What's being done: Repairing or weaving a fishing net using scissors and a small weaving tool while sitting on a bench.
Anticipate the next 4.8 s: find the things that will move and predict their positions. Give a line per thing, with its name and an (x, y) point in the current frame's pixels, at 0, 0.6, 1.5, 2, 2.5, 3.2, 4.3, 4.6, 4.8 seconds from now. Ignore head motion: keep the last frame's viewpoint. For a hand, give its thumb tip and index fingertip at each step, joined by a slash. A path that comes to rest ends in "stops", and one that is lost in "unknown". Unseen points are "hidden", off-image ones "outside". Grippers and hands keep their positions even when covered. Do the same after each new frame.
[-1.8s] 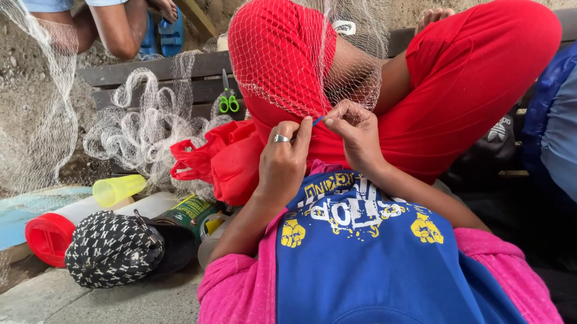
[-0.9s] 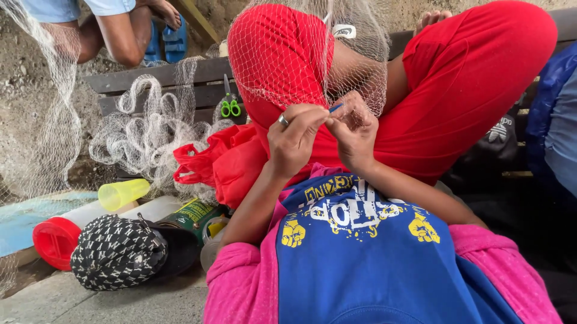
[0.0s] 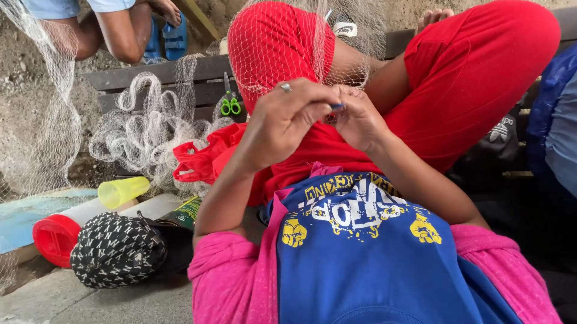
blue netting needle: (328, 106) (276, 121) (289, 161) (307, 162) (310, 161) (313, 160) (293, 128) stops
white fishing net being mended: (311, 56) (308, 62) (304, 71) (303, 74) (306, 72) (307, 66) stops
left hand: (328, 105)/(335, 98) (331, 133)/(326, 134) (284, 151)/(297, 151) (320, 160)/(318, 156) (333, 165)/(333, 163) (327, 158)/(330, 155) (315, 121)/(314, 119) stops
right hand: (331, 105)/(333, 105) (324, 117)/(325, 116) (315, 134)/(315, 130) (307, 146)/(308, 141) (313, 136)/(311, 134) (319, 121)/(317, 117) (318, 126)/(324, 124) stops

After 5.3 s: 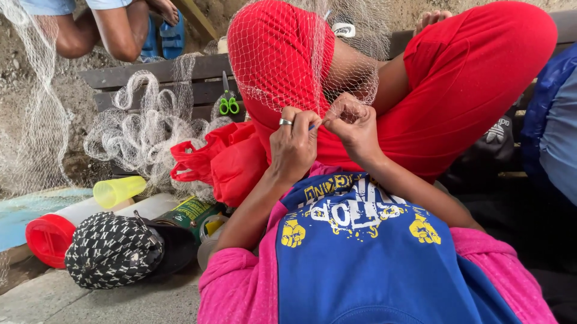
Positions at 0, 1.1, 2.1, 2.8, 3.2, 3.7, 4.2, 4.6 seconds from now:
blue netting needle: (308, 128) (300, 118) (312, 177) (414, 202) (299, 116) (313, 106) (329, 127) (333, 169)
white fishing net being mended: (310, 65) (311, 60) (314, 63) (318, 65) (322, 60) stops
left hand: (319, 121)/(316, 120) (311, 114)/(312, 112) (345, 179)/(355, 159) (404, 195)/(427, 188) (323, 108)/(327, 113) (330, 105)/(338, 111) (359, 136)/(363, 138) (350, 160)/(354, 163)
right hand: (320, 121)/(325, 121) (334, 104)/(332, 103) (347, 109)/(344, 110) (364, 107)/(356, 118) (367, 108)/(357, 121) (366, 111)/(359, 124) (352, 118)/(346, 128) (350, 118)/(340, 132)

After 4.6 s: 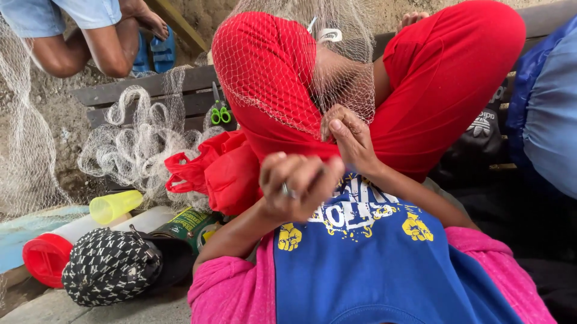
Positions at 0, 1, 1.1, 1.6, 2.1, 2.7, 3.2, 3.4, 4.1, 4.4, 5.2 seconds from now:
blue netting needle: (319, 173) (320, 130) (318, 117) (259, 131) (232, 136) (223, 143) (212, 141) (209, 151) (226, 146) (244, 162) (293, 98)
white fishing net being mended: (305, 70) (303, 69) (302, 68) (305, 69) (307, 66) (308, 65) (304, 66) (302, 66) (307, 59) (311, 56) (310, 63)
left hand: (335, 163)/(339, 166) (323, 134)/(320, 116) (323, 129)/(320, 110) (235, 137)/(240, 131) (215, 138)/(220, 130) (219, 136)/(224, 130) (209, 142)/(215, 138) (203, 142)/(209, 137) (228, 144)/(230, 142) (251, 163)/(250, 156) (286, 102)/(307, 95)
right hand: (335, 121)/(327, 135) (334, 127)/(327, 134) (336, 128)/(332, 134) (333, 126)/(343, 124) (337, 119)/(354, 120) (341, 115)/(362, 115) (334, 115)/(356, 114) (324, 120)/(346, 120) (339, 105)/(362, 107) (348, 97)/(370, 98) (359, 99)/(354, 99)

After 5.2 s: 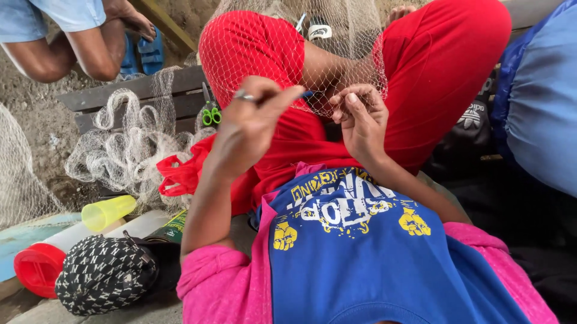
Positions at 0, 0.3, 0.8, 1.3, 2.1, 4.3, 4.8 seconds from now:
blue netting needle: (284, 95) (295, 79) (304, 87) (335, 127) hidden hidden hidden
white fishing net being mended: (301, 59) (307, 53) (309, 53) (300, 62) (303, 59) (297, 76) (299, 77)
left hand: (278, 99)/(298, 92) (311, 77)/(316, 85) (318, 81)/(322, 96) (360, 134)/(355, 138) outside unknown
right hand: (351, 95)/(347, 95) (357, 97)/(356, 96) (359, 100)/(355, 102) (354, 102)/(349, 105) (359, 92)/(359, 93) (345, 124)/(354, 117) (346, 129)/(353, 119)

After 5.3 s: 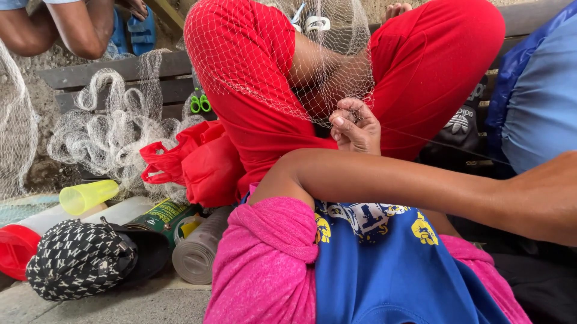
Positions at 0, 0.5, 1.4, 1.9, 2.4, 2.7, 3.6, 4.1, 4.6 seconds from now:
blue netting needle: hidden (298, 119) (290, 117) (290, 117) (292, 117) (295, 117) (310, 120) (324, 114) (306, 103)
white fishing net being mended: (290, 61) (283, 55) (283, 51) (282, 51) (285, 51) (285, 51) (285, 50) (287, 47) (287, 44)
right hand: (334, 120)/(341, 105) (324, 117)/(322, 94) (316, 121)/(317, 89) (317, 123)/(316, 91) (318, 124)/(321, 89) (318, 125)/(321, 88) (316, 127)/(322, 86) (321, 118)/(330, 80) (322, 115)/(335, 74)

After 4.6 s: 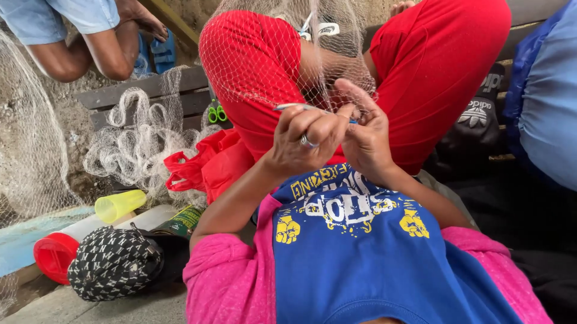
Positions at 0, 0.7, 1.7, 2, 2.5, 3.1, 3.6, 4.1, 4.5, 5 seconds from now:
blue netting needle: (316, 113) (238, 169) (247, 174) (258, 134) (280, 43) (285, 7) (298, 23) (193, 117) (240, 165) (238, 171)
white fishing net being mended: (296, 59) (282, 66) (275, 67) (269, 64) (276, 7) outside outside (273, 42) (264, 45) (259, 59)
left hand: (346, 121)/(344, 124) (232, 158)/(249, 150) (286, 164)/(297, 153) (286, 134)/(281, 117) (296, 33)/(287, 43) outside/(309, 8) outside/(318, 7) (226, 97)/(230, 83) (246, 164)/(250, 144) (255, 165)/(253, 143)
right hand: (333, 124)/(344, 84) (309, 117)/(318, 83) (301, 115)/(307, 84) (296, 112)/(310, 72) (305, 56)/(321, 10) (318, 43)/outside (322, 43)/outside (298, 99)/(300, 80) (276, 103)/(280, 92) (283, 96)/(280, 90)

